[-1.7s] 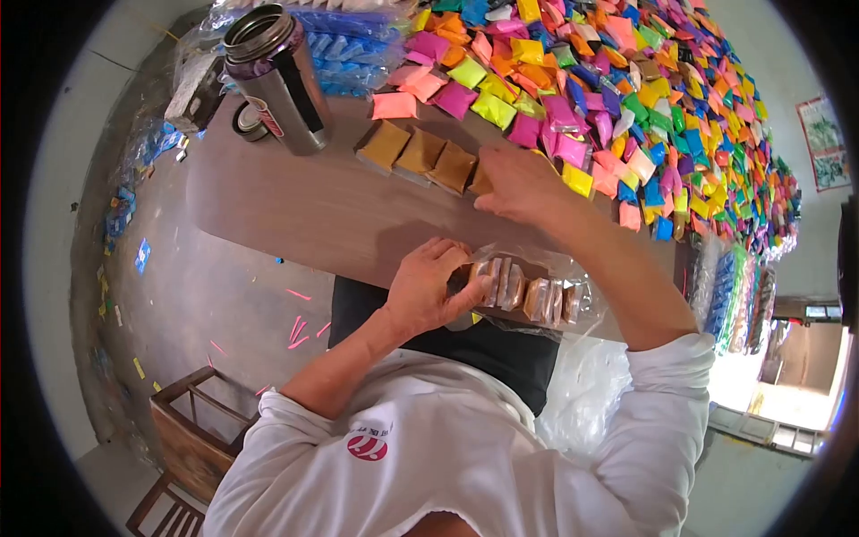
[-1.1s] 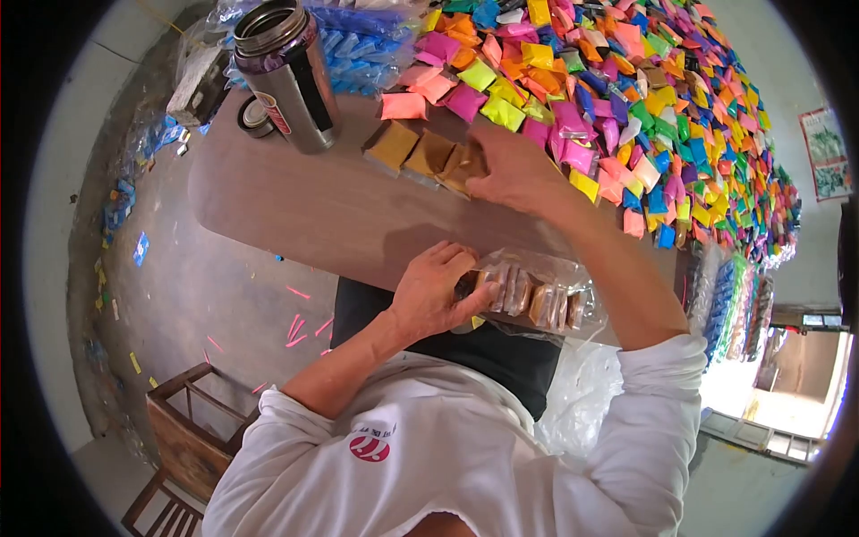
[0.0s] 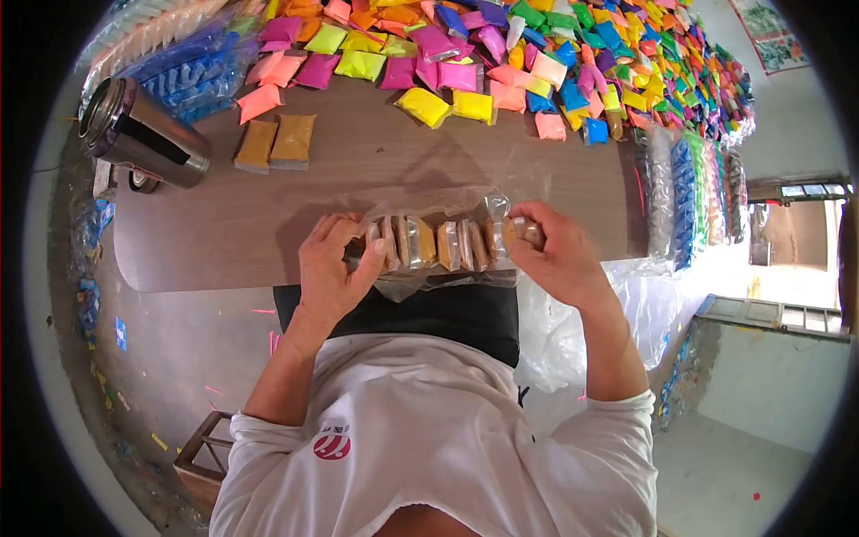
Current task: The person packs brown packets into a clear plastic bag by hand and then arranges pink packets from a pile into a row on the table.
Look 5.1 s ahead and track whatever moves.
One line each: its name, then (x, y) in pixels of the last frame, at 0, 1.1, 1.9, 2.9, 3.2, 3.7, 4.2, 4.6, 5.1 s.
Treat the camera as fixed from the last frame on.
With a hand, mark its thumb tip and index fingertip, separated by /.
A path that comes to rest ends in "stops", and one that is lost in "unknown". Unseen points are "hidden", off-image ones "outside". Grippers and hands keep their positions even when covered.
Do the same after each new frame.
brown packet: (293, 140) (293, 140) (293, 140) (293, 140) (286, 144) (415, 102) (542, 215) (539, 242) (532, 240)
right hand: (515, 244)/(518, 220) (527, 232)/(528, 214) (529, 230)/(545, 230) (414, 138)/(408, 123) (291, 157)/(300, 136) (420, 93)/(439, 102) (544, 224)/(556, 208) (548, 235)/(552, 224) (557, 226)/(564, 225)

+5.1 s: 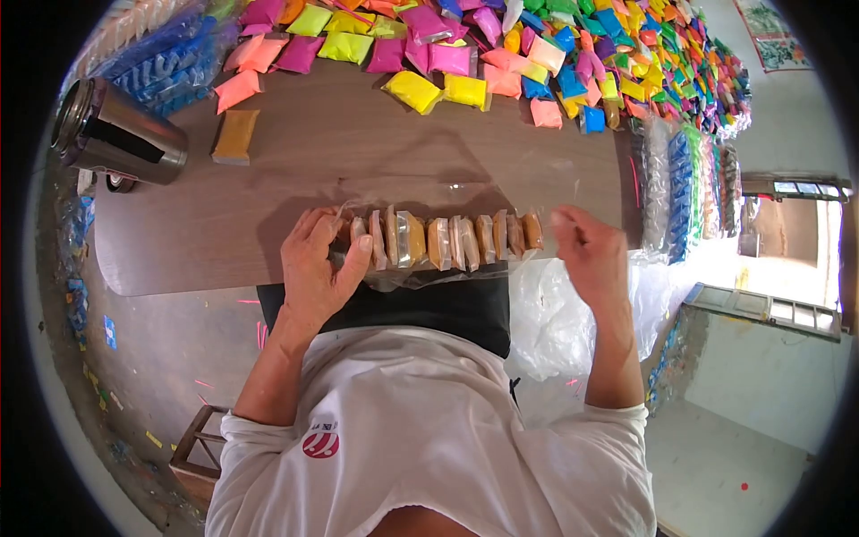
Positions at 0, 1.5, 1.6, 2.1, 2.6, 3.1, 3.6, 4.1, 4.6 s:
clear plastic bag of brown packets: (440, 236) (437, 241) (440, 241) (432, 239) (433, 243) (432, 242) (433, 247) (434, 249) (456, 257)
brown packet: (235, 136) (284, 100) (372, 120) (447, 253) (447, 245) (430, 265) (430, 261) (437, 265) (445, 264)
left hand: (365, 239)/(351, 224) (363, 239)/(347, 230) (363, 239)/(347, 230) (361, 232)/(343, 233) (360, 234)/(342, 239) (362, 242)/(344, 241) (359, 243)/(343, 236) (359, 247)/(341, 242) (359, 248)/(343, 248)
right hand: (553, 220)/(560, 219) (279, 103)/(287, 84) (377, 106)/(382, 105) (462, 237)/(459, 225) (459, 225)/(457, 220) (426, 230)/(426, 222) (430, 226)/(442, 218) (429, 250)/(427, 218) (506, 277)/(506, 207)

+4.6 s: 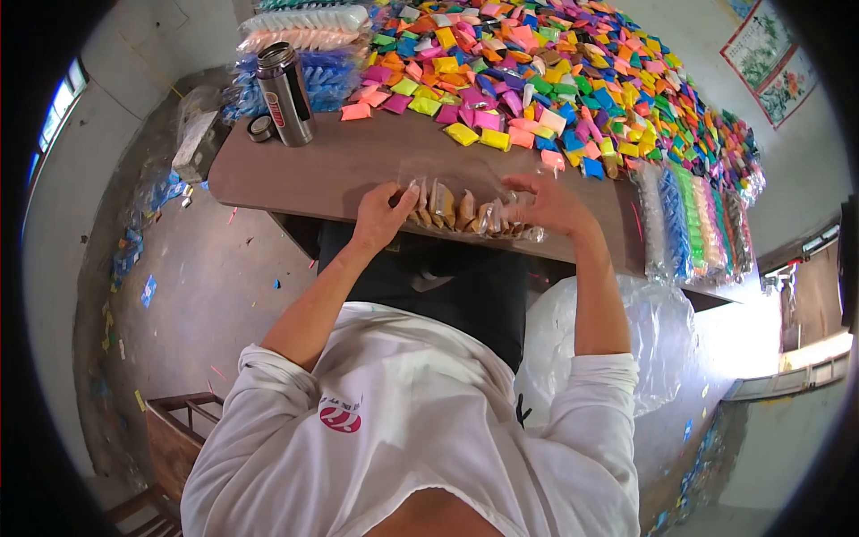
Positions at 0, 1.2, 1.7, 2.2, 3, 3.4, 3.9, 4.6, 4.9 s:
clear plastic bag of brown packets: (474, 209) (470, 175) (474, 179) (466, 167) (471, 175) (477, 179) (481, 178) (487, 183) (484, 188)
left hand: (414, 192)/(403, 202) (426, 133)/(414, 147) (415, 160)/(406, 171) (413, 158)/(407, 170) (416, 144)/(406, 156) (456, 183)/(444, 176) (462, 192)/(452, 183) (458, 178)/(455, 175) (460, 176)/(455, 174)
right hand: (504, 214)/(507, 181) (492, 203)/(491, 164) (495, 186)/(490, 179) (440, 193)/(437, 143) (484, 175)/(476, 141) (494, 202)/(489, 176) (496, 203)/(489, 154) (543, 208)/(542, 180) (532, 214)/(530, 189)

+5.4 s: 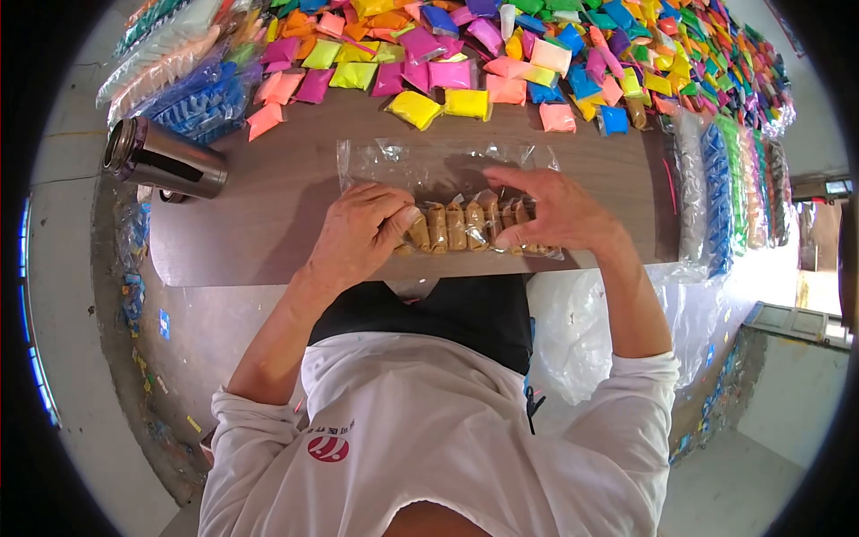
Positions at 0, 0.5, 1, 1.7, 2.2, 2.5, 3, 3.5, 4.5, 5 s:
left hand: (413, 214)/(407, 206) (414, 216)/(406, 207) (416, 212)/(408, 207) (423, 203)/(400, 209) (417, 205)/(402, 203) (417, 207)/(402, 203) (455, 203)/(437, 198) (447, 204)/(431, 191) (453, 202)/(437, 201) (453, 204)/(435, 202)
right hand: (499, 236)/(488, 184) (548, 208)/(546, 162) (555, 212)/(552, 205) (534, 212)/(534, 205) (483, 221)/(479, 199) (481, 215)/(485, 211) (481, 212)/(480, 209) (481, 210)/(488, 211) (547, 225)/(550, 217) (542, 206)/(545, 201)

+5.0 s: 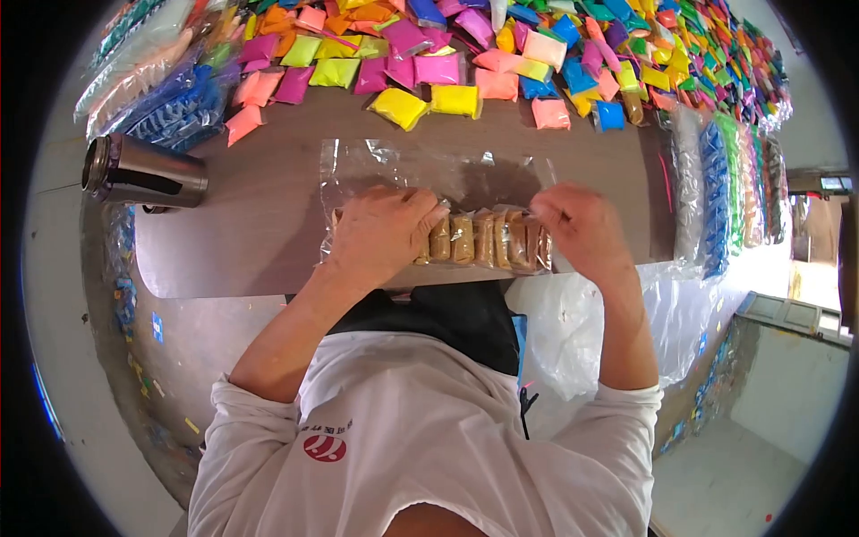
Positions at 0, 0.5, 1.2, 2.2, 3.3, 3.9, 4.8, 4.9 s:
clear plastic bag of brown packets: (443, 226) (439, 228) (438, 234) (425, 227) (422, 231) (419, 235) (430, 224) (433, 215)
left hand: (440, 212)/(422, 209) (440, 214)/(421, 212) (430, 219)/(418, 215) (341, 162)/(325, 191) (317, 198)/(317, 207) (324, 206)/(322, 200) stops
right hand: (534, 212)/(537, 206) (449, 172)/(453, 163) (455, 217)/(455, 202) (451, 240)/(445, 237) (453, 241)/(447, 233) (507, 249)/(508, 237) (571, 221)/(567, 236) (572, 211)/(572, 223)

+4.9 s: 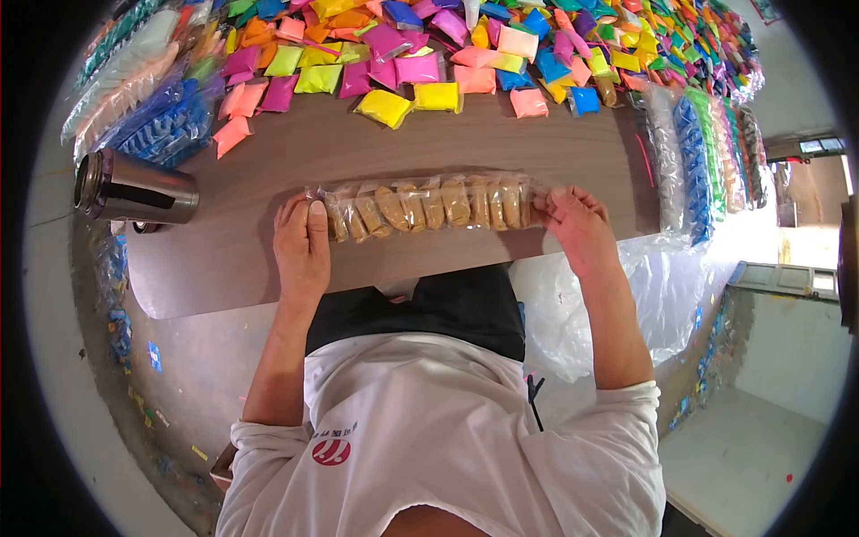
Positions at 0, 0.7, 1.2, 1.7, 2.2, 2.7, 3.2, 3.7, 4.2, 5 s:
clear plastic bag of brown packets: (427, 205) (431, 201) (434, 201) (427, 203) (429, 203) (454, 205) (475, 190) (497, 206) (502, 205) (510, 213)
left hand: (318, 205)/(317, 201) (314, 212)/(310, 202) (312, 208)/(313, 198) (315, 207)/(314, 202) (311, 207)/(315, 206) (312, 195)/(311, 199) (362, 134)/(354, 140) (420, 128)/(404, 134) (407, 132)/(397, 137) (419, 143)/(404, 154)
right hand: (559, 190)/(560, 201) (536, 189)/(545, 187) (545, 222)/(539, 184) (527, 219)/(527, 189) (547, 205)/(543, 195) (566, 214)/(563, 211) (568, 222)/(557, 233) (580, 248)/(550, 261) (573, 270)/(547, 276) (582, 273)/(570, 279)

